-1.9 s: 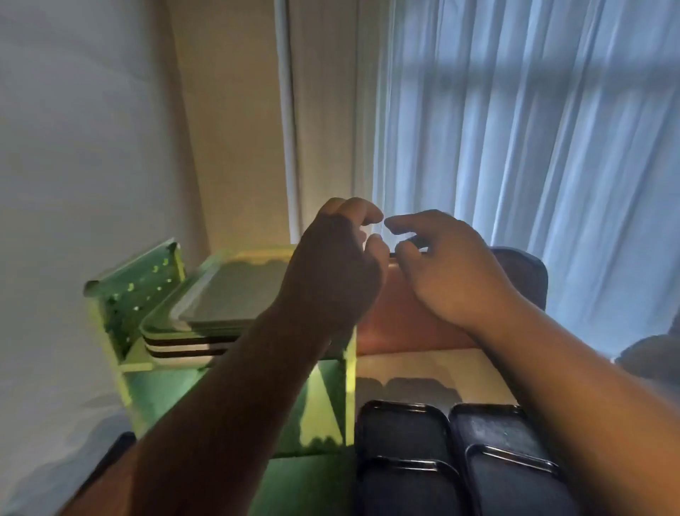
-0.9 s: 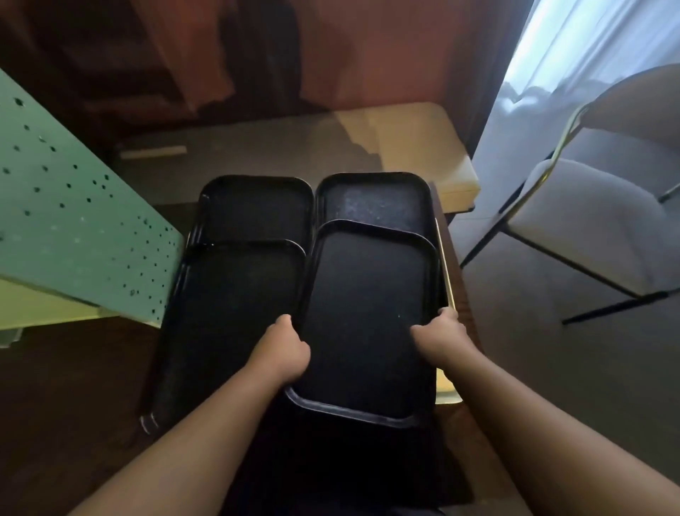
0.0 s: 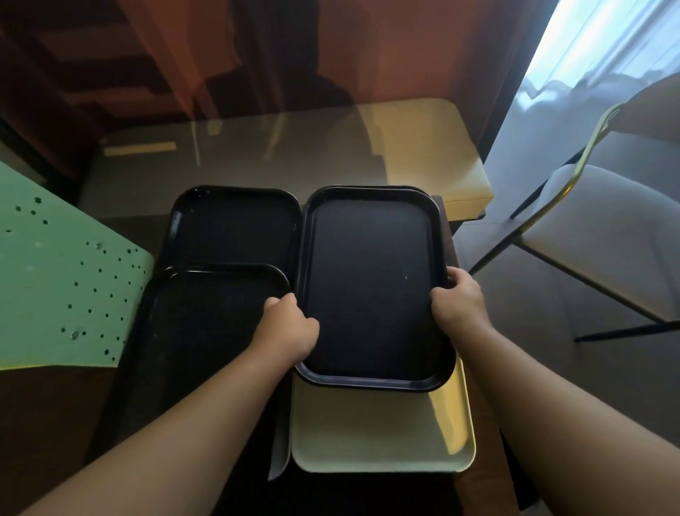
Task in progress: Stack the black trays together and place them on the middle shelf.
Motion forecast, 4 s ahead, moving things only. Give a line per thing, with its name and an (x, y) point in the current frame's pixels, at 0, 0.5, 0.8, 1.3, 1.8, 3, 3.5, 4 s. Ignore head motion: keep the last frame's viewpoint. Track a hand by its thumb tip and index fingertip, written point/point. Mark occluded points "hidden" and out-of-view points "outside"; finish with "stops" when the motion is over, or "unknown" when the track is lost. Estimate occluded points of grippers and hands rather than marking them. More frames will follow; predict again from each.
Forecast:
black tray: (373, 285) (385, 284) (389, 292) (268, 331) (174, 398) (212, 282) (207, 281) (181, 293)
left hand: (305, 317)/(294, 299) (323, 335)/(310, 292) (318, 329)/(303, 294) (173, 362)/(167, 336) (87, 431)/(92, 405) (170, 317)/(152, 324) (173, 310)/(137, 288) (165, 320)/(136, 295)
right hand: (433, 292)/(443, 266) (447, 284)/(453, 277) (461, 288)/(469, 282) (366, 316)/(373, 310) (270, 379)/(277, 372) (299, 277)/(302, 273) (276, 287)/(302, 272) (239, 268)/(252, 262)

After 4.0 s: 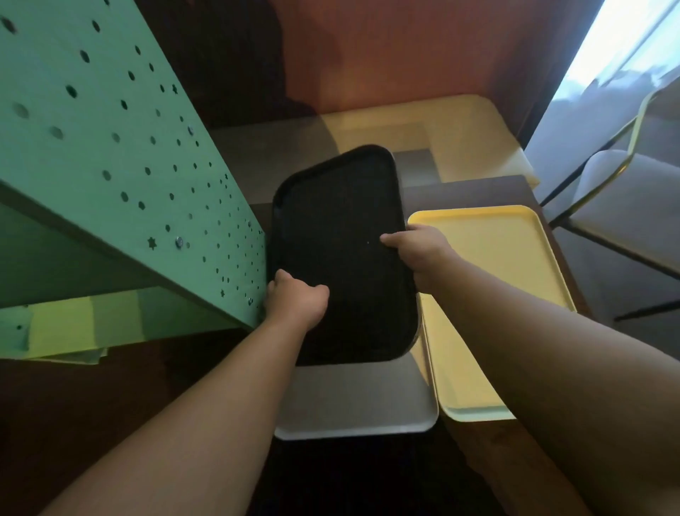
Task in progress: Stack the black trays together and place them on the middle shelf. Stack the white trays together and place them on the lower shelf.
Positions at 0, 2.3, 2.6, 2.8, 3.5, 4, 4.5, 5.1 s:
black tray: (342, 259) hidden hidden outside outside outside (19, 240) (19, 240)
greyish white tray: (356, 394) (356, 394) (356, 394) (356, 394) (356, 394) (356, 394) (356, 394) (349, 309)

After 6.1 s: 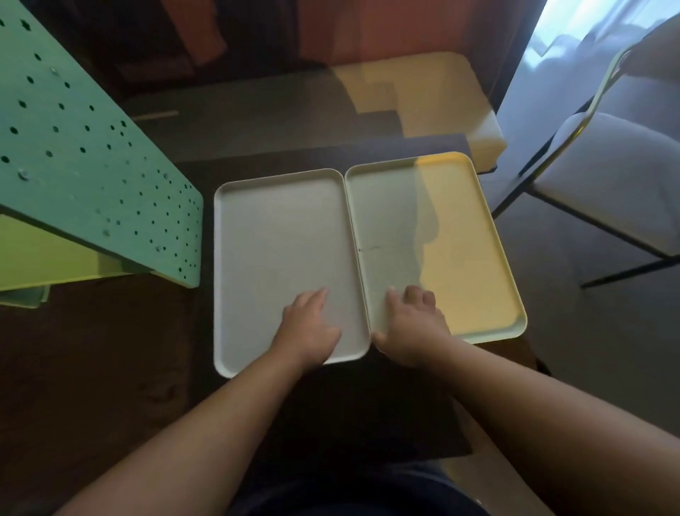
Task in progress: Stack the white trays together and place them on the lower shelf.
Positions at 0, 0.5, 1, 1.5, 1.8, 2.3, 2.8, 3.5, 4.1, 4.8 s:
cream white tray: (433, 250) (434, 248) (324, 246) (248, 274) (231, 270) (250, 277) (324, 158) (313, 212) (185, 369) outside
greyish white tray: (287, 266) (284, 271) (238, 249) (205, 231) (199, 230) (207, 239) (246, 192) (330, 91) hidden hidden
left hand: (333, 327)/(324, 287) (355, 336)/(353, 303) (285, 296)/(290, 283) (217, 325)/(213, 308) (212, 324)/(220, 312) (225, 302)/(225, 298) (251, 231)/(251, 219) (252, 233)/(262, 214) (176, 235)/(184, 232) (41, 352)/(67, 363)
right hand: (370, 329)/(394, 287) (386, 331)/(388, 300) (351, 313)/(344, 289) (359, 313)/(361, 305) (349, 312)/(355, 299) (349, 284)/(361, 300) (410, 222)/(414, 190) (421, 229)/(409, 208) (377, 259)/(375, 284) (292, 381)/(329, 356)

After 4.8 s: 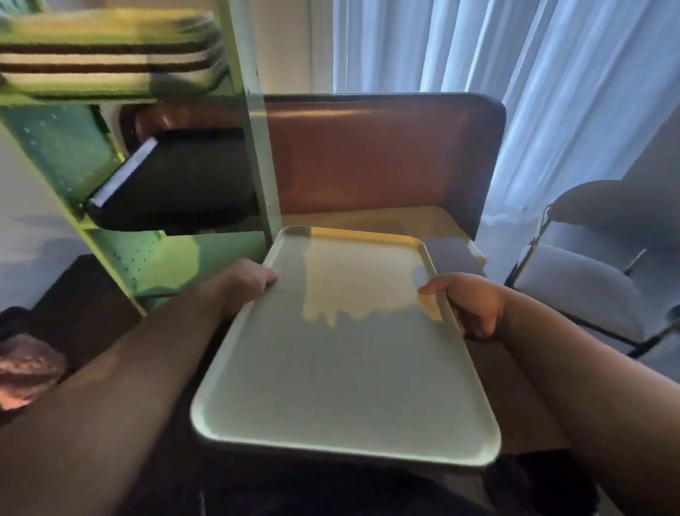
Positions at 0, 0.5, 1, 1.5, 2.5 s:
cream white tray: (351, 330) (278, 373) (187, 365) (184, 318) (199, 281)
left hand: (278, 279)/(278, 295) (196, 317)/(195, 335) (108, 293)/(114, 320) (110, 293)/(113, 301) (142, 321)/(146, 319)
right hand: (417, 295)/(422, 310) (362, 320)/(350, 333) (262, 324)/(273, 328) (244, 292)/(252, 301) (248, 309)/(239, 314)

